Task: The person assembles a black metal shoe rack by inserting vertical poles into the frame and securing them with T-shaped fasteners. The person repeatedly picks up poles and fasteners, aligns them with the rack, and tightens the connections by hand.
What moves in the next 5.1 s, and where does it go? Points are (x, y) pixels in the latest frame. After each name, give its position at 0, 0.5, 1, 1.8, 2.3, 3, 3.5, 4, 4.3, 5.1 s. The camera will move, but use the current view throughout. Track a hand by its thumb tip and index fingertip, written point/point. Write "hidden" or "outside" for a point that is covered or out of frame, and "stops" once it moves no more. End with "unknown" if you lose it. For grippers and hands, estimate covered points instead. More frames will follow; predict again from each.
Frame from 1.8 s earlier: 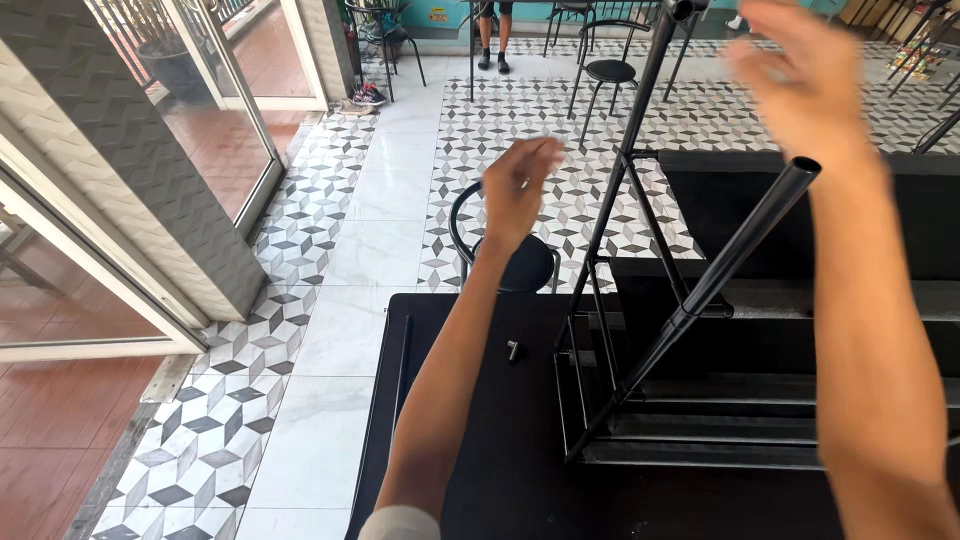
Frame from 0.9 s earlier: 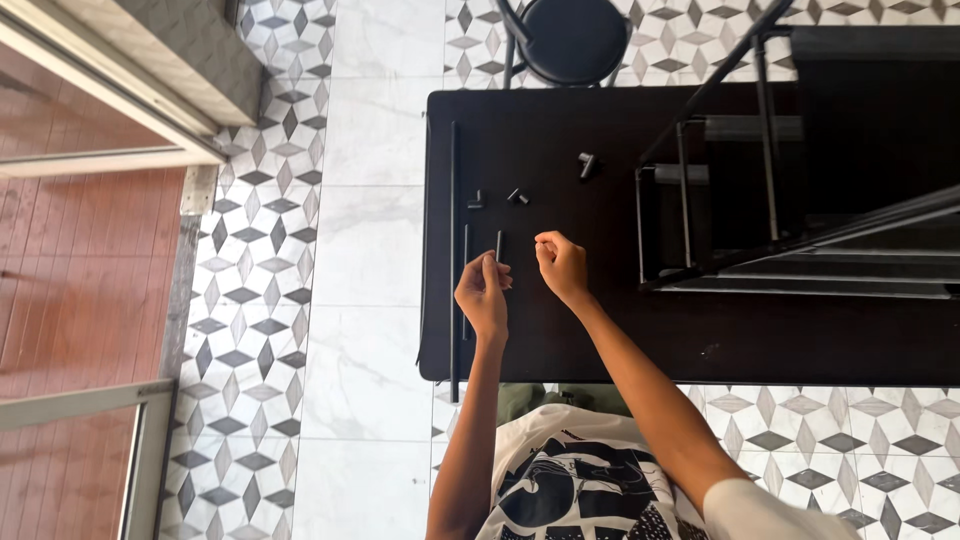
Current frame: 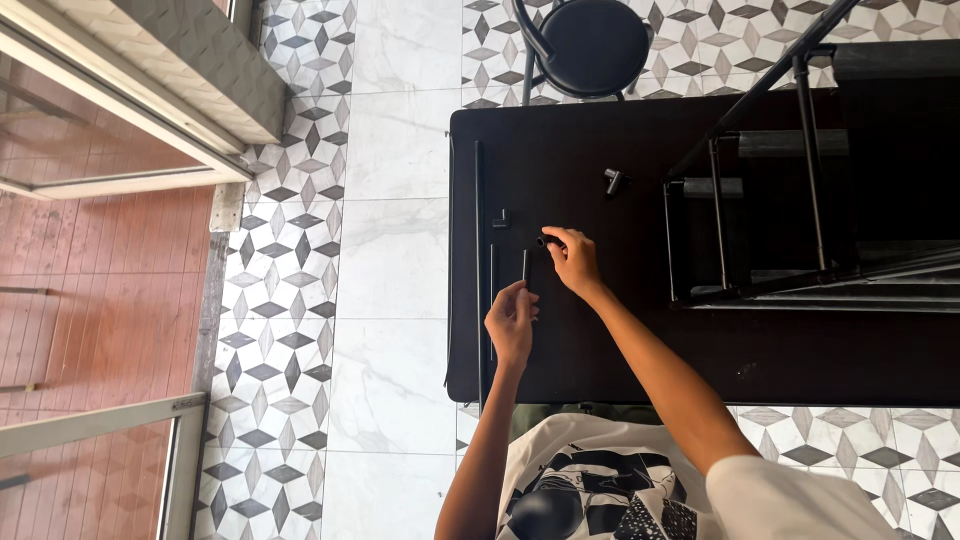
black elbow connector: (546, 240) (597, 248) (796, 264) hidden hidden outside outside hidden hidden hidden
left hand: (523, 290)/(525, 281) (586, 250)/(587, 232) (773, 262)/(804, 228) outside outside outside outside outside outside unknown
right hand: (549, 242)/(546, 226) (592, 269)/(603, 235) (786, 291)/(833, 234) unknown

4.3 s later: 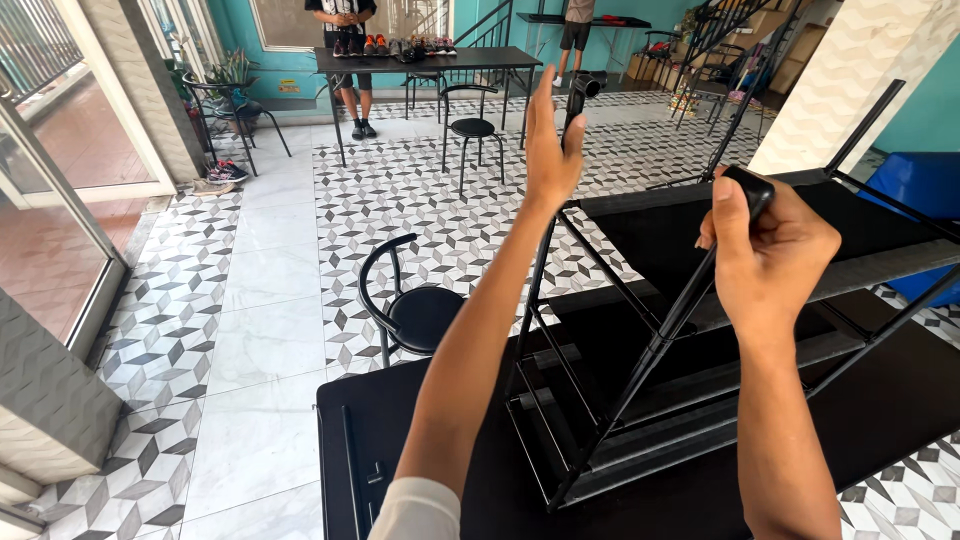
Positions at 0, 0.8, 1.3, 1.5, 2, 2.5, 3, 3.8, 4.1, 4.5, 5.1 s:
black elbow connector: (749, 189) (919, 213) outside outside outside outside outside outside outside outside (805, 176)
black three-way connector: (585, 85) (630, 95) (655, 92) (651, 95) (650, 93) (639, 79) (639, 87) (640, 87) (642, 87) (639, 82) (591, 65)
left hand: (580, 110)/(550, 63) (638, 119)/(636, 67) (641, 98)/(672, 66) (630, 78)/(670, 80) (640, 79)/(665, 89) (625, 99)/(636, 51) (641, 94)/(649, 68) (637, 97)/(645, 72) (636, 98)/(646, 69) (633, 101)/(636, 56) (577, 76)/(582, 46)
right hand: (721, 179)/(714, 187) (889, 207)/(874, 203) outside/(952, 201) outside/(940, 211) outside/(943, 210) outside/(937, 202) outside/(917, 207) outside/(927, 207) outside/(925, 212) outside/(930, 232) (827, 211)/(771, 209)

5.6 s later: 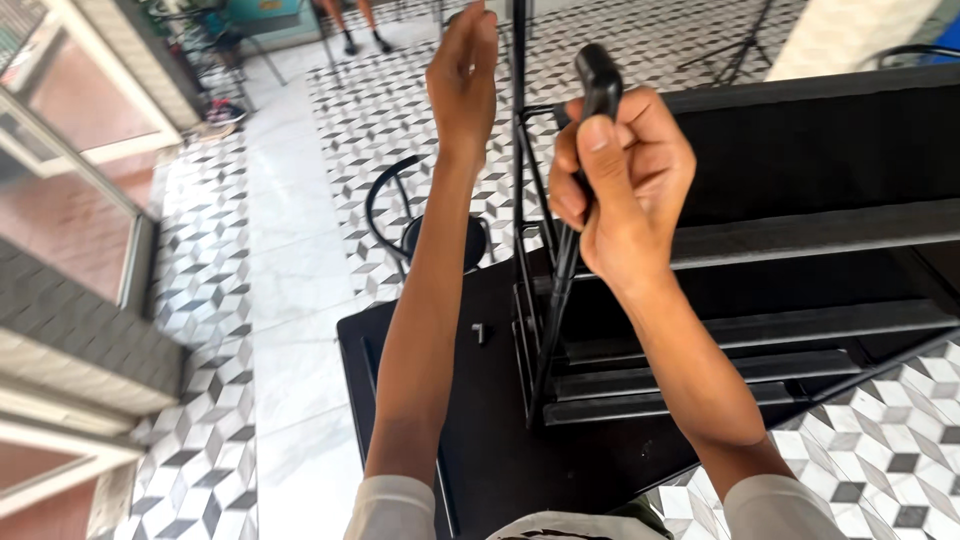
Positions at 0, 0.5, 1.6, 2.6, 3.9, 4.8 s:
black elbow connector: (598, 75) (569, 82) hidden hidden hidden hidden
left hand: (487, 31)/(486, 6) (566, 247)/(562, 226) (629, 329)/(570, 297) (599, 345)/(585, 313) (482, 451)/(478, 442) (449, 486)/(439, 480)
right hand: (595, 125)/(579, 135) (575, 133)/(546, 147) (653, 192)/(611, 219) (694, 282)/(704, 239) (520, 456)/(512, 455) (507, 501)/(506, 503)

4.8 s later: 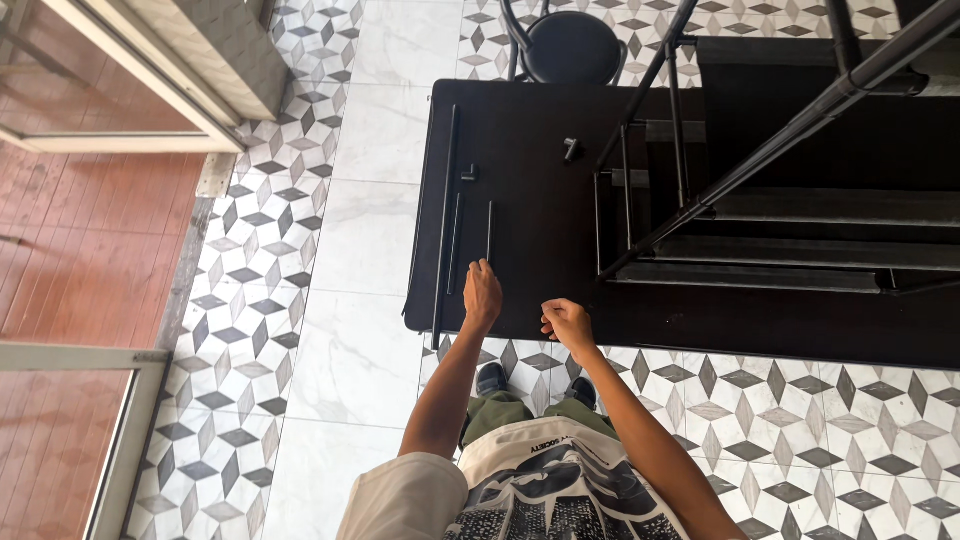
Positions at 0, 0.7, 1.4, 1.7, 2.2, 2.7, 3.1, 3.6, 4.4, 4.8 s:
short black metal tube: (489, 246) (563, 121) outside outside outside outside outside outside outside outside
left hand: (495, 277)/(488, 269) (566, 201)/(559, 177) outside outside outside outside outside outside outside outside
right hand: (544, 306)/(541, 308) (592, 190)/(593, 149) outside outside outside outside outside outside outside outside

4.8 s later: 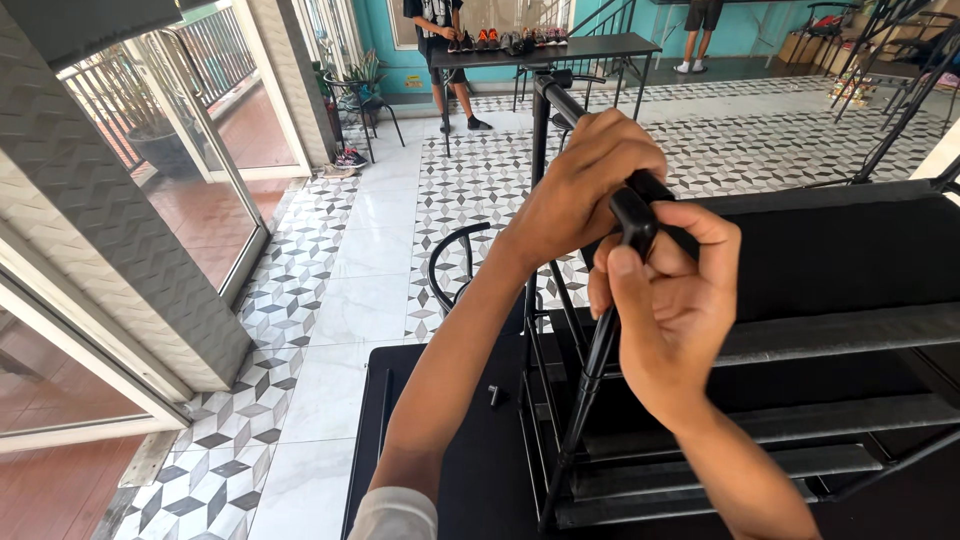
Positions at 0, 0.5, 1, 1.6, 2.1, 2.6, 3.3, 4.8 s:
black elbow connector: (633, 216) (636, 234) (644, 233) (641, 222) (640, 226) (640, 227) (639, 222) (621, 223)
short black metal tube: (595, 138) (588, 150) stops
left hand: (644, 200)/(656, 172) (645, 186)/(628, 179) (646, 193)/(624, 188) (643, 201)/(634, 184) (649, 201)/(636, 187) (657, 209)/(648, 187) (551, 131)/(541, 83) (546, 134)/(529, 94)
right hand: (618, 260)/(658, 217) (622, 270)/(655, 245) (626, 265)/(664, 247) (622, 252)/(656, 239) (627, 247)/(651, 246) (628, 246)/(648, 248) (655, 253)/(612, 258) (648, 268)/(592, 248)

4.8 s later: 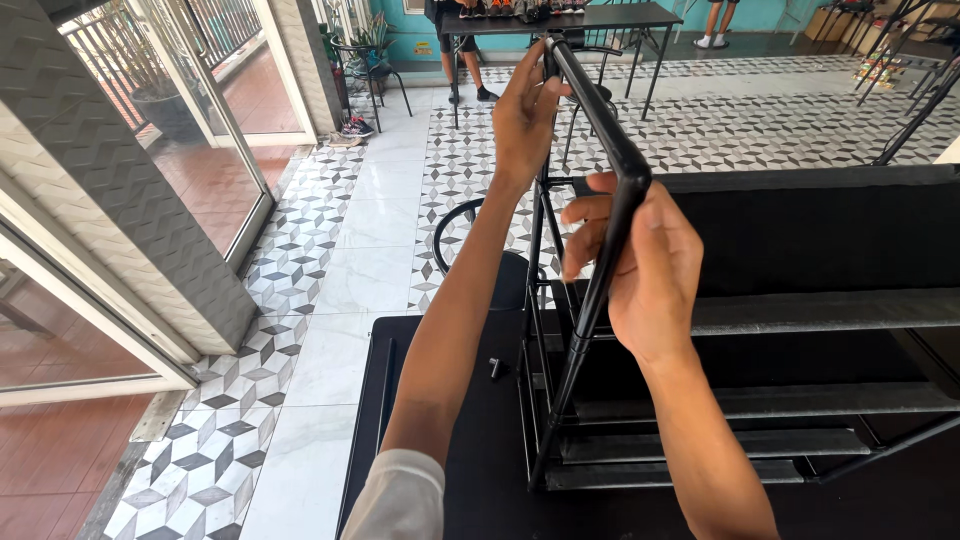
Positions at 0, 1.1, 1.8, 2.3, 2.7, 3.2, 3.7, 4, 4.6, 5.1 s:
short black metal tube: hidden (385, 480) (385, 480) (385, 480) (385, 480) (381, 467) (386, 467) (392, 456) (393, 484) (409, 497)
black three-way connector: (495, 368) (495, 368) (495, 368) (495, 368) (495, 368) (495, 368) (495, 368) (495, 368) (479, 387) (479, 442)
left hand: (554, 85)/(538, 41) (595, 350)/(566, 304) (497, 462)/(497, 447) (446, 528)/(448, 515) (446, 512)/(449, 506) (397, 486)/(386, 468) (380, 485)/(382, 469) (390, 473)/(385, 462) (393, 498)/(385, 487) (416, 514)/(406, 495)
right hand: (656, 213)/(599, 195) (594, 300)/(601, 244) (501, 463)/(497, 455) (461, 509)/(456, 500) (489, 491)/(488, 463) (501, 469)/(504, 451) (480, 462)/(482, 449) (475, 415)/(483, 404) (467, 398)/(472, 384) (474, 448)/(475, 429)

